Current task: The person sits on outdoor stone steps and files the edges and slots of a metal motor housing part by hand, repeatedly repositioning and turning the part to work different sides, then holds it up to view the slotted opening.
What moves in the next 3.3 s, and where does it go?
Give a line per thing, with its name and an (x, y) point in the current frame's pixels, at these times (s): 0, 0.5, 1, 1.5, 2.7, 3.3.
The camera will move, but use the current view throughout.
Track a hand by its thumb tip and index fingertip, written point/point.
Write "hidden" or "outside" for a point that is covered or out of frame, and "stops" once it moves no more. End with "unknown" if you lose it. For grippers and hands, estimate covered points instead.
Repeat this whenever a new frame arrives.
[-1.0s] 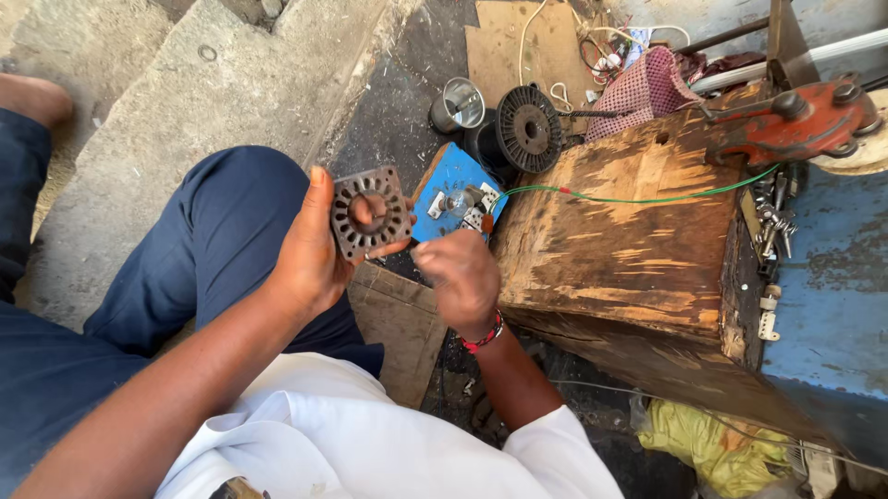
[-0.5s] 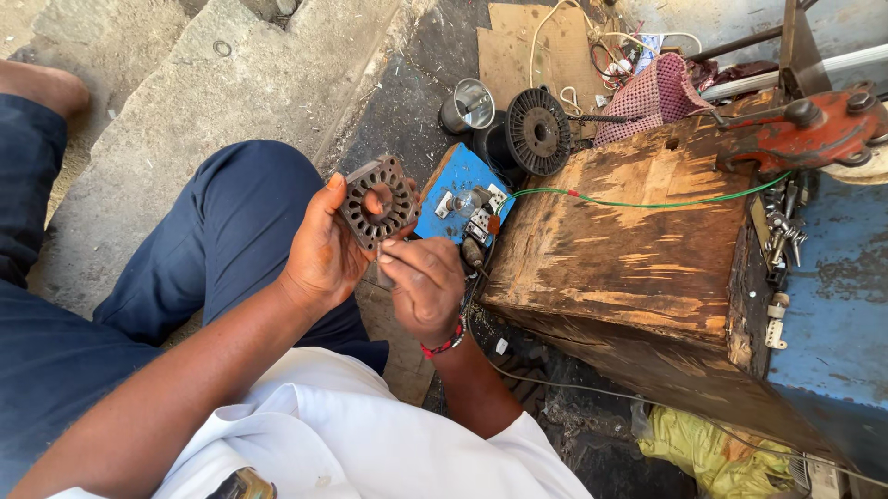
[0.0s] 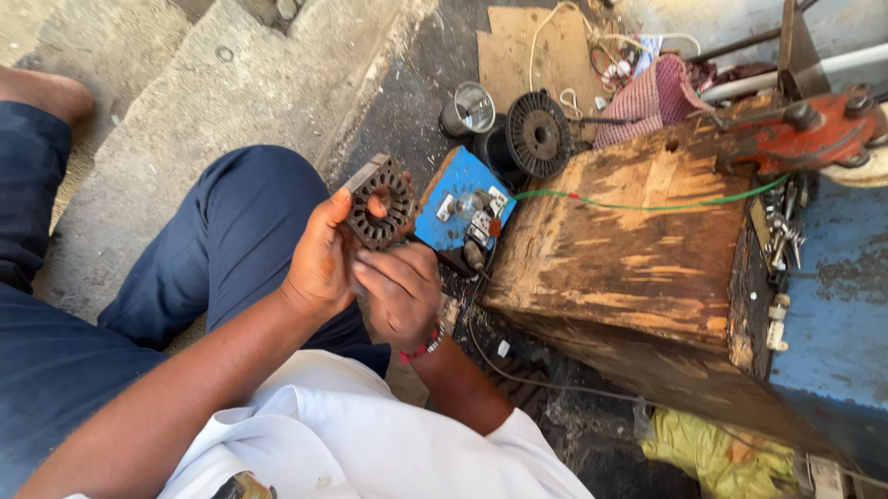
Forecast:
slotted metal motor housing: (380, 204) (386, 213) (408, 215) (377, 232) (369, 235) (368, 236)
small thin metal file: (359, 272) (425, 231) (424, 222) (422, 212) (408, 249) (407, 248)
left hand: (340, 187)/(374, 212) (351, 198)/(383, 218) (369, 227)/(408, 220) (348, 194)/(396, 202) (346, 198)/(386, 203) (345, 202)/(381, 208)
right hand: (369, 273)/(362, 270) (441, 233)/(444, 223) (442, 202)/(439, 194) (438, 209)/(435, 200) (408, 264)/(408, 257) (407, 259)/(409, 252)

